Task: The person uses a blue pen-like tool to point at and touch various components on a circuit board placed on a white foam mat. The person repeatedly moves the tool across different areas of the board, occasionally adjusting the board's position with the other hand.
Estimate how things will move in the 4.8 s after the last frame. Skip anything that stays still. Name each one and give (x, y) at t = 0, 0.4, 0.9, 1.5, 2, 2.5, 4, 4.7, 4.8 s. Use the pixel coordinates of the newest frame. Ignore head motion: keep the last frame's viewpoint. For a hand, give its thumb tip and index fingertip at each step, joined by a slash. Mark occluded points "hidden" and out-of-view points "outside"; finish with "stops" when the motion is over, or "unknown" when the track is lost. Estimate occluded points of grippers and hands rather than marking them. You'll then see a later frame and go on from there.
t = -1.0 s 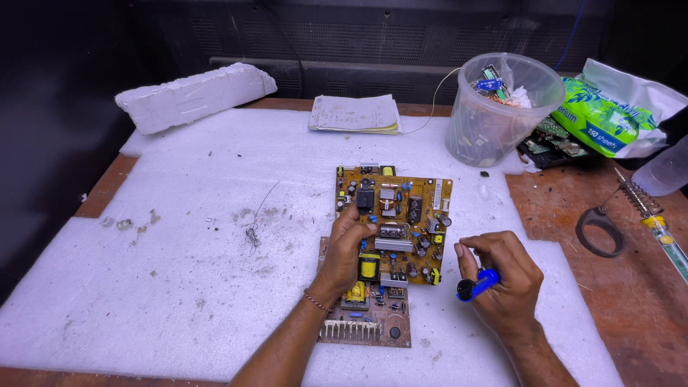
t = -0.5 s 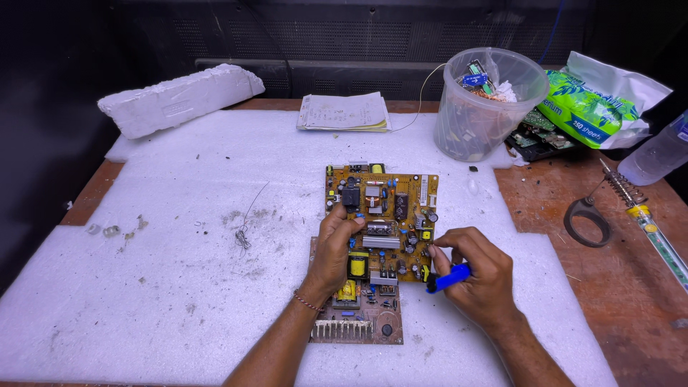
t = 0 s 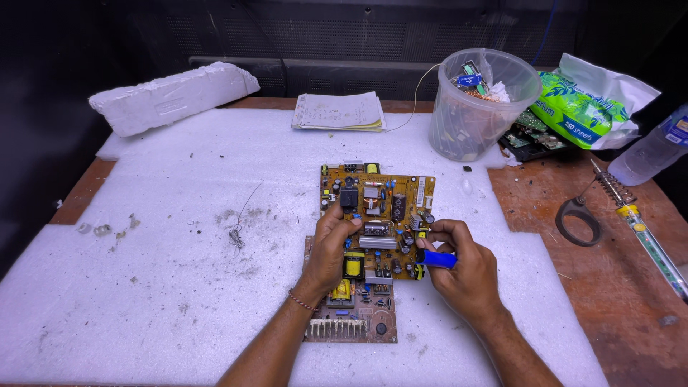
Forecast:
left hand: (358, 219)/(370, 203) (357, 222)/(370, 211) (358, 219)/(369, 216) (350, 227)/(338, 236) (358, 215)/(366, 224) (346, 230)/(338, 243) (355, 241)/(329, 234) (348, 248)/(331, 237) (355, 248)/(368, 236)

